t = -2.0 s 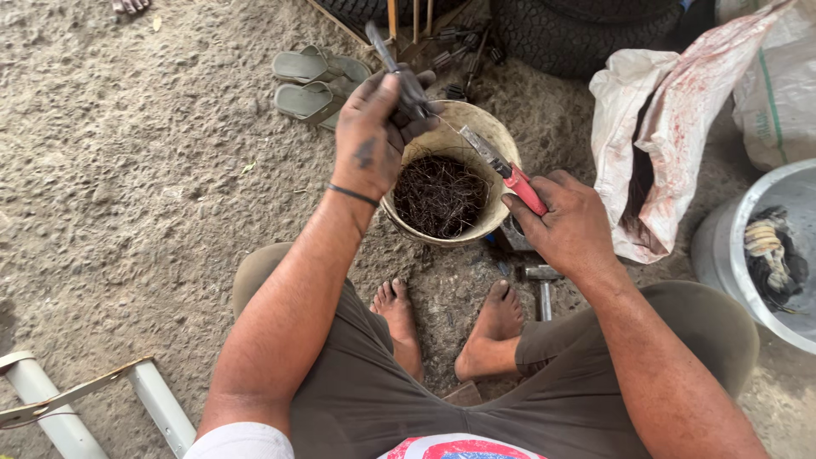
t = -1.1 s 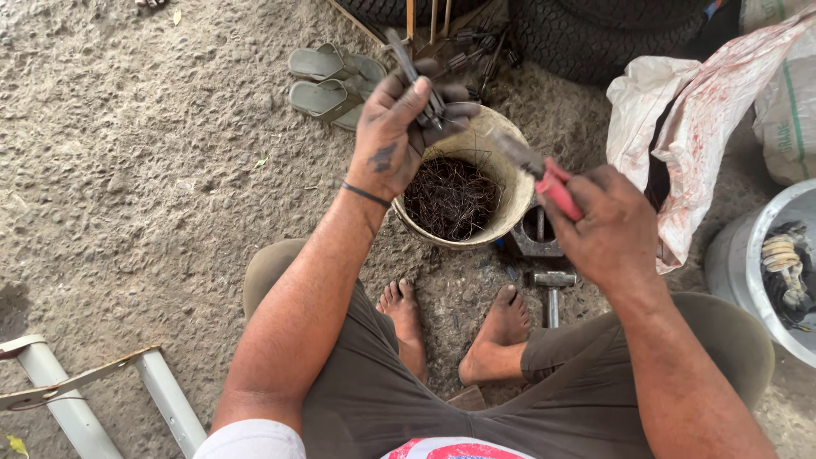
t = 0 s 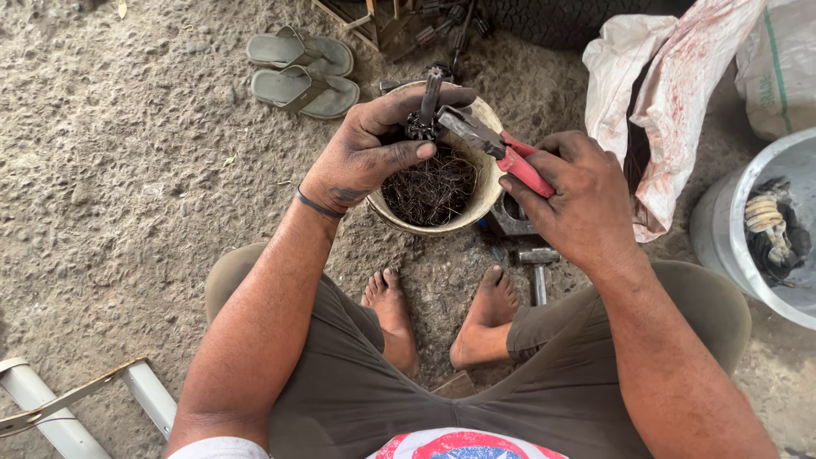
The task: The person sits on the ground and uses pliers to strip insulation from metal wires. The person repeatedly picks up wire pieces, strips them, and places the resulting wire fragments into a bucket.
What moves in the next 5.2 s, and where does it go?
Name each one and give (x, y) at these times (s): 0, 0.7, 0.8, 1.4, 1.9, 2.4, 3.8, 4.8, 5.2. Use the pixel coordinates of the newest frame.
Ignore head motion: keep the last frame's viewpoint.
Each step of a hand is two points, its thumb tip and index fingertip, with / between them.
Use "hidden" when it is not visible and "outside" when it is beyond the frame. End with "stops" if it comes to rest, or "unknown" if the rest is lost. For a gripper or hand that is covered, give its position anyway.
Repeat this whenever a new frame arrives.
red-handled pliers: (500, 152) (498, 161) (499, 163) (499, 162) (494, 152) (496, 171) (561, 145) (498, 241) (470, 253)
dark metal motor armature with shaft: (425, 120) (429, 127) (430, 125) (430, 126) (426, 112) (408, 106) (335, 85) (342, 95) (426, 125)
left hand: (434, 158)/(450, 105) (442, 158)/(451, 103) (441, 157)/(449, 104) (440, 158)/(448, 101) (450, 137)/(437, 84) (422, 128)/(421, 82) (324, 54)/(336, 63) (340, 54)/(345, 61) (433, 130)/(443, 99)
right hand: (506, 188)/(523, 161) (502, 197)/(519, 180) (503, 201)/(518, 188) (505, 199)/(519, 180) (504, 192)/(522, 174) (493, 210)/(496, 198) (544, 177)/(553, 176) (522, 259)/(535, 251) (495, 192)/(503, 179)

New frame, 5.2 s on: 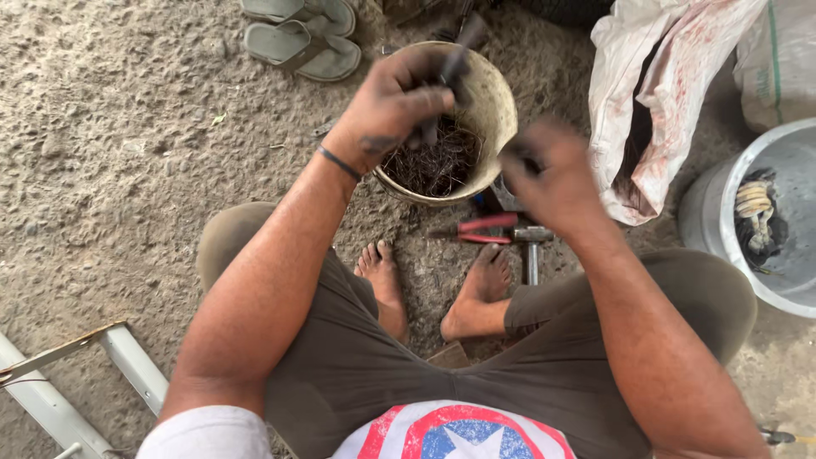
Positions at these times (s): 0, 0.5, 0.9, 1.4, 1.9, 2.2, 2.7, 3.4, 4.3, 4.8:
dark metal motor armature with shaft: (440, 92) (458, 115) (408, 80) (454, 115) (432, 99) (404, 69) (451, 111) (355, 61) (417, 106) (476, 160)
left hand: (447, 97)/(459, 66) (466, 120)/(473, 105) (402, 48)/(415, 40) (464, 127)/(470, 86) (438, 89)/(439, 63) (394, 49)/(404, 30) (456, 120)/(473, 79) (349, 38)/(359, 26) (430, 135)/(419, 115) (491, 182)/(478, 157)
right hand: (502, 169)/(511, 157) (502, 150)/(498, 153) (496, 165)/(501, 158) (512, 132)/(505, 131) (515, 137)/(510, 143) (506, 157)/(515, 152) (531, 106)/(519, 109) (574, 124)/(573, 128) (438, 168)/(443, 143) (560, 90)/(586, 57)

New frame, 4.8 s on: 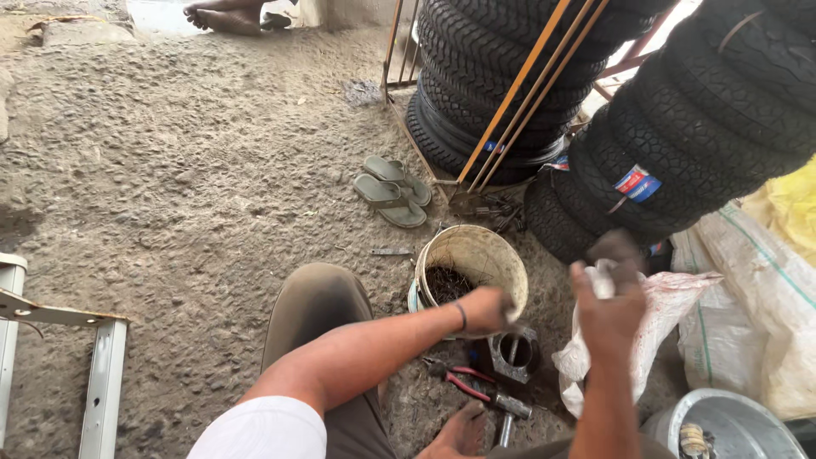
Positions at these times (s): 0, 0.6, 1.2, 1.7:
dark metal motor armature with shaft: (506, 310) (473, 253) (286, 452) (290, 458)
left hand: (514, 328)/(506, 309) (519, 267)/(493, 252) outside outside
right hand: (591, 275)/(609, 264) (501, 291)/(513, 274) (397, 458)/(366, 379) (388, 439)/(381, 377)

